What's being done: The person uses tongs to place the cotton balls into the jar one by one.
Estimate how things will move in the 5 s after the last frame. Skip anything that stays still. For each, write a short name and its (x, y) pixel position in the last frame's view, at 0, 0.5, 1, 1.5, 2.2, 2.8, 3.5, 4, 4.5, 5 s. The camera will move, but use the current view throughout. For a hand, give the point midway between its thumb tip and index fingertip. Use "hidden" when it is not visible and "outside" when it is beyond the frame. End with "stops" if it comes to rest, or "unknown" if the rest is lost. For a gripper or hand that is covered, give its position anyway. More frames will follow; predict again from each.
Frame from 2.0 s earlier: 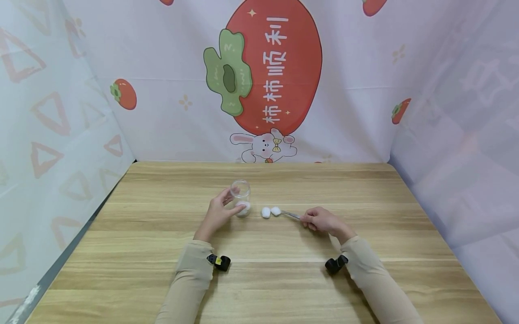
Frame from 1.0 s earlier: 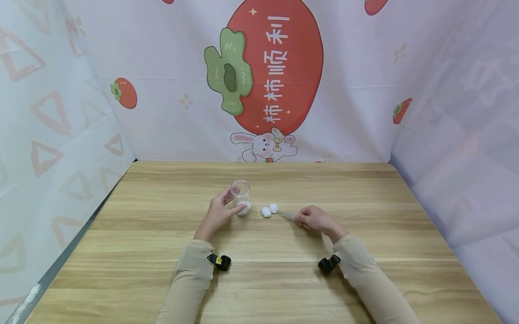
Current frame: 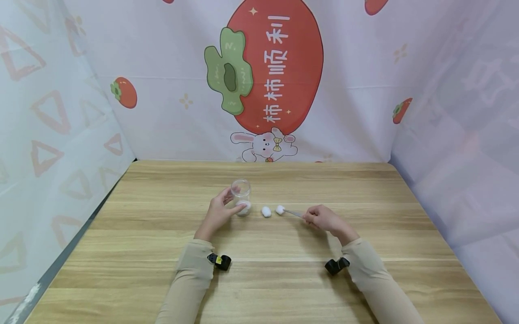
metal tongs: (301, 216) (301, 212) (298, 212) (298, 213) (297, 212) (296, 205) (291, 198) (283, 194) (274, 189) (267, 188)
white cotton ball: (280, 210) (280, 209) (280, 209) (279, 208) (279, 207) (276, 198) (271, 191) (263, 187) (253, 181) (246, 181)
right hand: (306, 221) (306, 219) (302, 218) (303, 217) (301, 218) (300, 211) (295, 205) (289, 200) (280, 195) (273, 194)

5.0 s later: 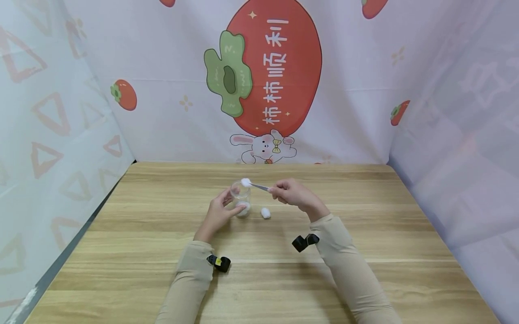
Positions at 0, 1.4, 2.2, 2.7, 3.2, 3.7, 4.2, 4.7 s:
metal tongs: (267, 189) (262, 191) (274, 198) (279, 201) (282, 207) (284, 213) (286, 214) (286, 217)
right hand: (273, 196) (268, 199) (279, 206) (284, 210) (288, 215) (289, 219) (292, 222) (290, 224)

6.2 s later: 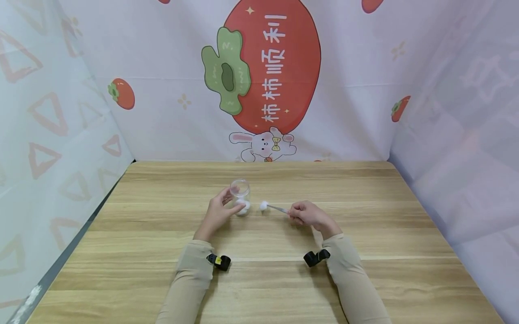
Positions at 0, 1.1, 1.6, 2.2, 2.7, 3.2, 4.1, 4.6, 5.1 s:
metal tongs: (284, 212) (283, 203) (281, 196) (278, 190) (273, 189) (268, 189) (262, 190) (265, 189) (272, 190)
white cotton ball: (264, 206) (262, 197) (260, 189) (255, 183) (250, 183) (246, 184) hidden hidden hidden
right hand: (291, 217) (290, 211) (289, 202) (285, 197) (280, 196) (275, 195) (270, 197) (271, 197) (276, 198)

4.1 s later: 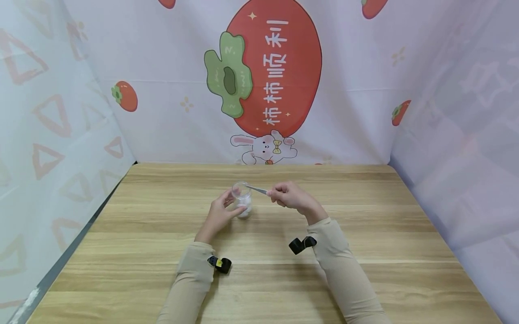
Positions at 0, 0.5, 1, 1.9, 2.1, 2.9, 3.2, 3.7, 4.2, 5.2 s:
metal tongs: (264, 192) (266, 191) (273, 193) (280, 200) (282, 200) (285, 202) (286, 202) (288, 212) (287, 214) (286, 215)
right hand: (271, 199) (272, 199) (277, 200) (282, 204) (283, 205) (284, 205) (284, 207) (285, 210) (286, 214) (285, 217)

